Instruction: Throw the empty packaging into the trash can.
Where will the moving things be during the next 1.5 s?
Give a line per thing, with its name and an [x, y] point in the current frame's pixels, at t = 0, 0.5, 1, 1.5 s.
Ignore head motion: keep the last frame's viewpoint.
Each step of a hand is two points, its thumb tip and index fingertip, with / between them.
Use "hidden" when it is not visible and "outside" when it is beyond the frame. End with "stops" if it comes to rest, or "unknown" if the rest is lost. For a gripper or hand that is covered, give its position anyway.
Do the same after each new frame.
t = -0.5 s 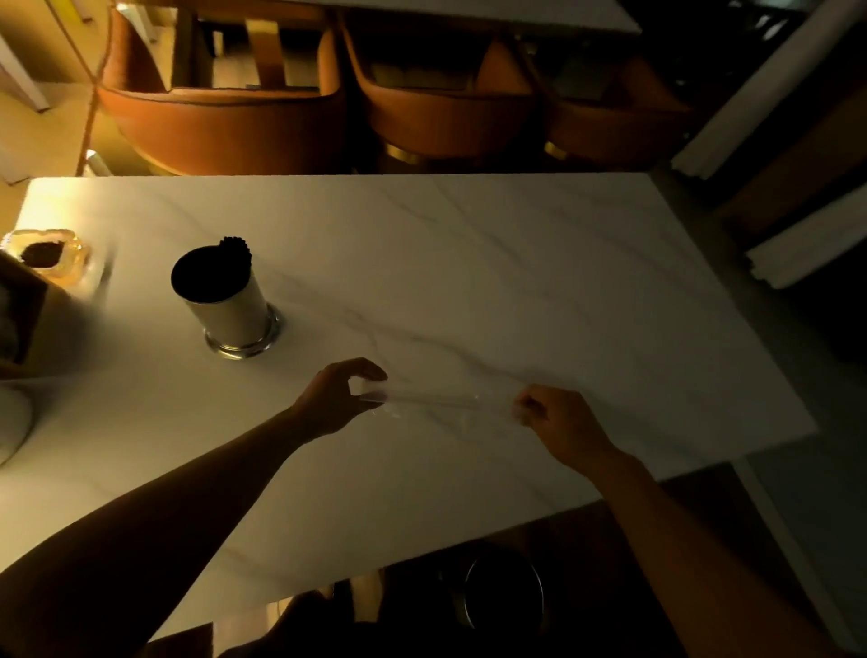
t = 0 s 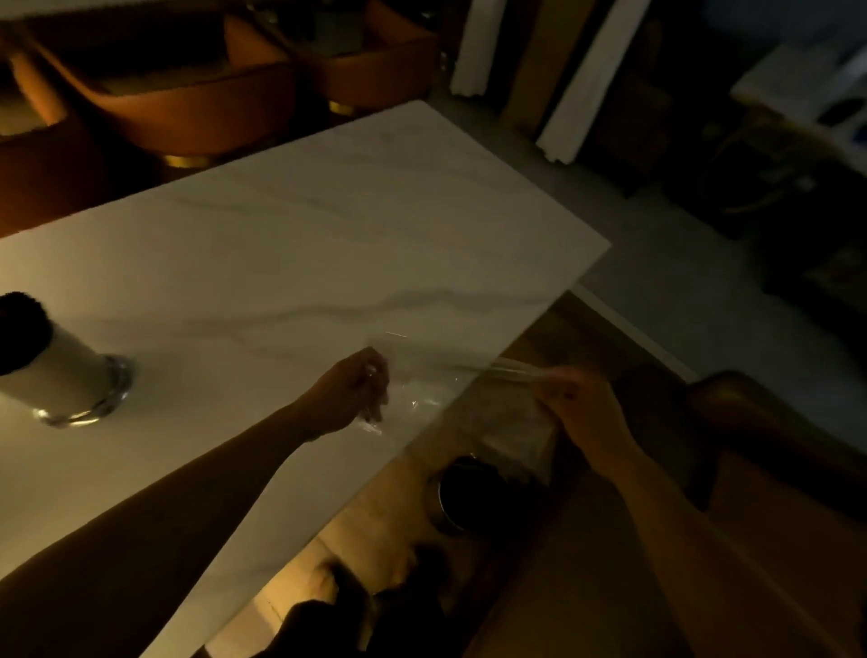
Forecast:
clear plastic packaging: [454, 397] [532, 470] [544, 454] [546, 468]
left hand: [375, 382]/[379, 384] [450, 442]/[463, 434] [474, 429]/[480, 424] [453, 387]/[448, 363]
right hand: [535, 387]/[532, 385] [616, 501]/[602, 491] [605, 473]/[595, 477] [595, 491]/[592, 489]

